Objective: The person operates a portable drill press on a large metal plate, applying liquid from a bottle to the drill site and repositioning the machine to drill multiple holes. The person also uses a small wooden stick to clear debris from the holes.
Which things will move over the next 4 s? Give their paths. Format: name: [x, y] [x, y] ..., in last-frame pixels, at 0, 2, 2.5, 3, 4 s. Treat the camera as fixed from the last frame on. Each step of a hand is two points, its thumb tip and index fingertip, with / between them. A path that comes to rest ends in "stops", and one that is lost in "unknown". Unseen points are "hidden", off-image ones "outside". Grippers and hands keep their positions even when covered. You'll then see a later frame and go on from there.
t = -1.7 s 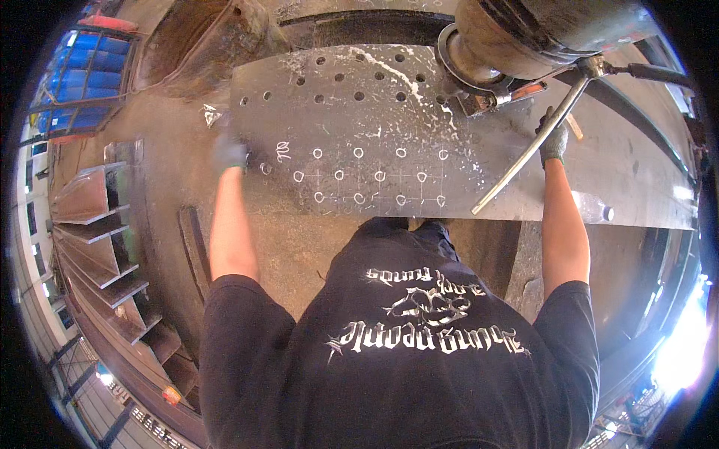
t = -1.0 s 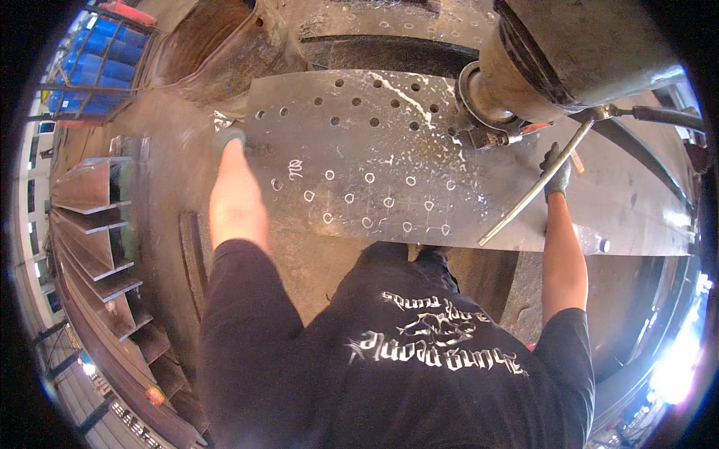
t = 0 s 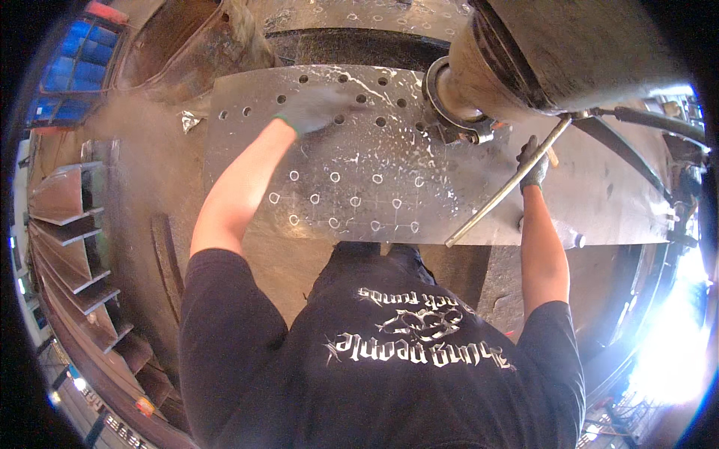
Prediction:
orange portable magnetic drill press: [528, 73] [518, 72] [505, 58] [523, 117] [485, 111]
long flat brown stick: [362, 109] [324, 158] stops
right hand: [528, 135]/[526, 146] [595, 198]/[603, 201] [606, 181]/[615, 185] [597, 207]/[605, 213] [579, 201]/[586, 209]

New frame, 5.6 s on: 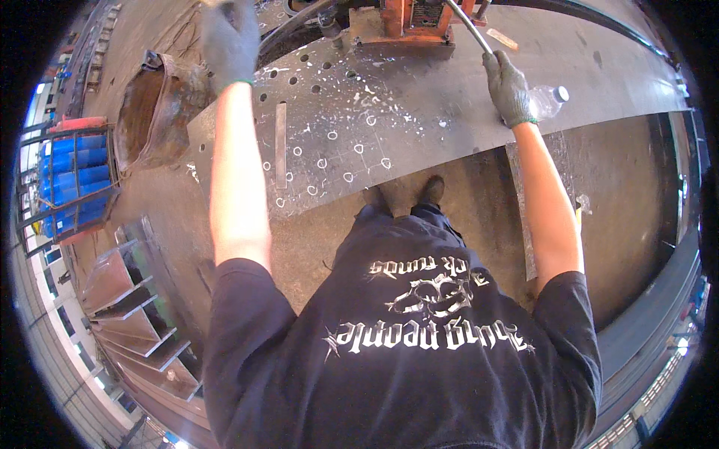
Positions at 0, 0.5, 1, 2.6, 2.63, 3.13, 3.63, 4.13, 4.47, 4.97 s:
orange portable magnetic drill press: [404, 18] [399, 18] [405, 19] [404, 8] [404, 7] [443, 5] outside outside outside outside
clear plastic bottle of white coolant: [545, 102] [545, 102] [545, 102] [317, 160] stops
right hand: [485, 58]/[492, 55] [512, 47]/[521, 55] [506, 46]/[515, 53] [510, 50]/[515, 47] [510, 51]/[513, 45] [511, 47]/[526, 56] outside outside [496, 48]/[493, 47] [514, 48]/[524, 57]

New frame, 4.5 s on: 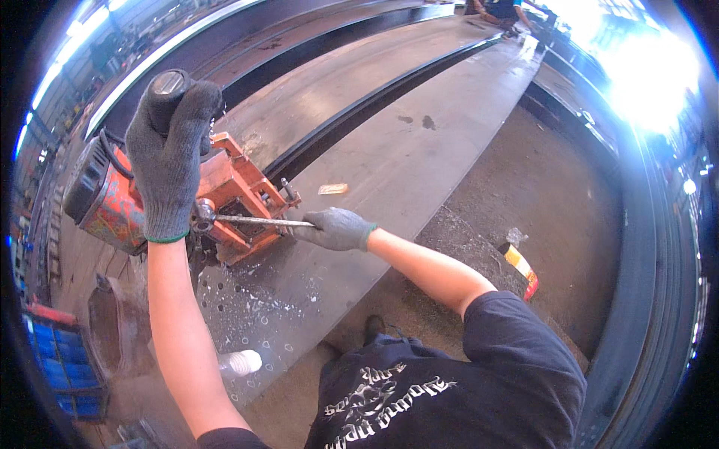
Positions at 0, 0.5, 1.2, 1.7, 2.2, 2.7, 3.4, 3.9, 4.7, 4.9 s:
orange portable magnetic drill press: [208, 196] [193, 196] [193, 196] [200, 203] [222, 216] [258, 209] [250, 204] [230, 195] [173, 221] [189, 202]
left hand: [196, 98]/[195, 89] [90, 149]/[84, 141] [92, 158]/[87, 145] [84, 180]/[84, 182] [105, 220]/[85, 210] [231, 288]/[221, 269] [182, 338]/[164, 339] [192, 390]/[177, 398] [260, 430]/[261, 435] [266, 422]/[270, 424]
right hand: [299, 229]/[303, 223] [307, 220]/[326, 214] [315, 217]/[334, 210] [315, 218]/[337, 206] [326, 202]/[344, 196] [203, 284]/[203, 302] [328, 214]/[341, 214] [320, 163]/[322, 146] [45, 193]/[44, 189] [49, 190]/[45, 186]

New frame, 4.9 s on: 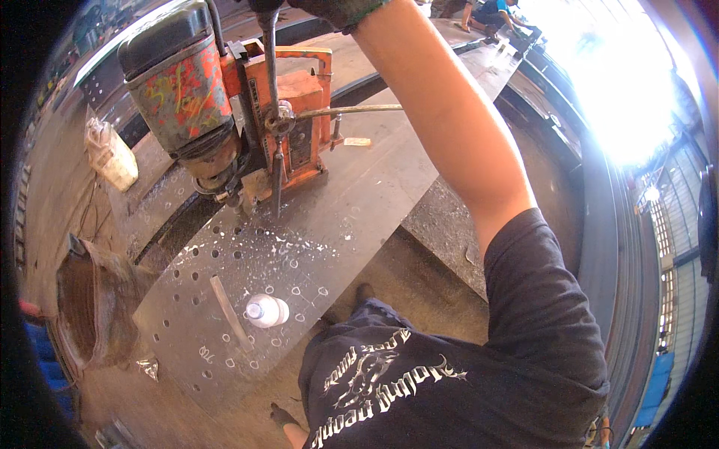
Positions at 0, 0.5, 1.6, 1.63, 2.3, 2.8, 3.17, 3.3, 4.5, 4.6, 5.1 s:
orange portable magnetic drill press: [247, 110] [228, 118] hidden hidden [265, 164] [274, 177] [274, 193] [274, 192] [247, 142] [224, 141] [232, 119]
clear plastic bottle of white coolant: [266, 311] [266, 311] [266, 311] [266, 311] [266, 311] [266, 311] [266, 311] [266, 311] [264, 306] [267, 311] [264, 290]
left hand: [272, 407]/[274, 411] [281, 398]/[284, 402] [282, 400]/[290, 403] [282, 402]/[289, 405] [196, 426]/[191, 432] [241, 259]/[229, 241] [234, 231]/[215, 217] [222, 237]/[202, 225] [289, 311]/[259, 300] [291, 317]/[258, 304] [262, 291]/[253, 285]

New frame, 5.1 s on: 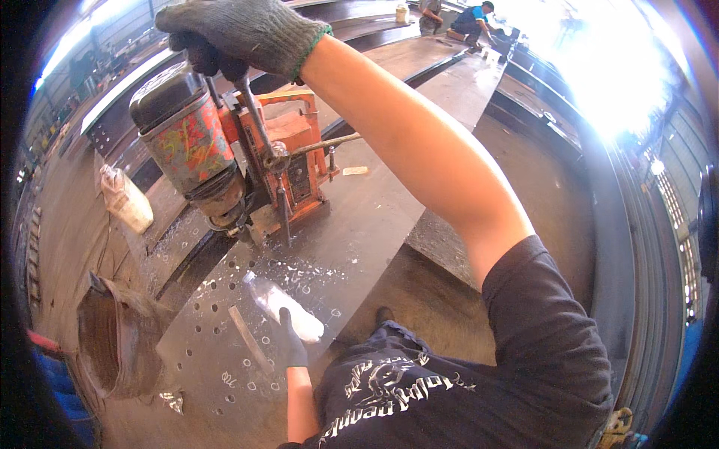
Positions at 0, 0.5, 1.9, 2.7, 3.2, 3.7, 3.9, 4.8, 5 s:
orange portable magnetic drill press: [247, 152] [217, 162] [222, 189] [226, 185] [225, 187] [241, 178] [234, 172] [261, 161] [261, 167]
clear plastic bottle of white coolant: [283, 308] [295, 302] [295, 306] [297, 306] [295, 307] [300, 304] [297, 300] [357, 255] [362, 246]
left hand: [282, 309]/[274, 305] [298, 301]/[301, 303] [305, 292]/[313, 293] [306, 292]/[315, 293] [305, 291]/[315, 292] [308, 295]/[317, 297] [310, 297]/[306, 295] [361, 269]/[348, 250] [355, 271]/[340, 249]
right hand: [158, 24]/[172, 48] [162, 13]/[183, 39] [191, 15]/[192, 3] [214, 16]/outside [205, 25]/[194, 5] [227, 9]/outside [185, 31]/[172, 24] [142, 102]/[157, 84] [138, 105]/[149, 89]

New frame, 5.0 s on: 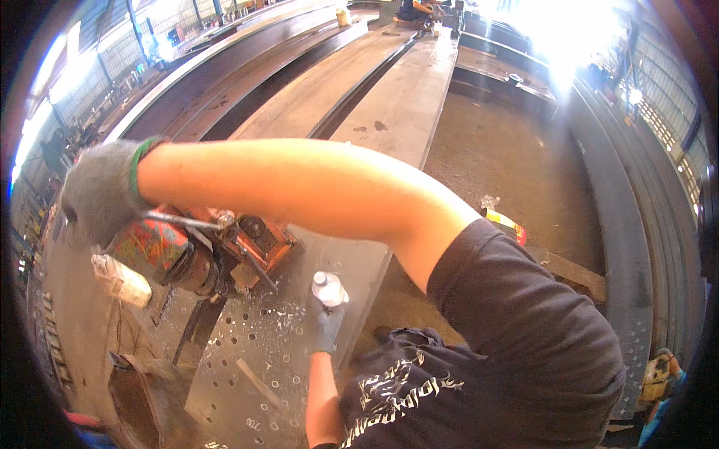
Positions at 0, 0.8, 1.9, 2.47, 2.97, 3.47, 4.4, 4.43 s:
orange portable magnetic drill press: [208, 247] [194, 223] [225, 208] [229, 210] [225, 230] [218, 215] [230, 235] [233, 246]
clear plastic bottle of white coolant: [328, 290] [369, 256] [339, 317] [343, 327] [336, 332] [333, 337] [324, 331] [324, 330]
left hand: [344, 299]/[324, 282] [67, 207]/[68, 198] [106, 165]/[102, 183] [111, 160]/[100, 168] [116, 151]/[101, 167] [99, 171]/[92, 179] [126, 124]/[120, 162] [136, 111]/[132, 163]
right hand: [89, 237]/[95, 211] [270, 176]/[262, 144] [313, 313]/[320, 309] [328, 344]/[309, 329] [320, 335]/[316, 328] [316, 342]/[313, 342] [317, 330]/[319, 335] [319, 324]/[320, 329]

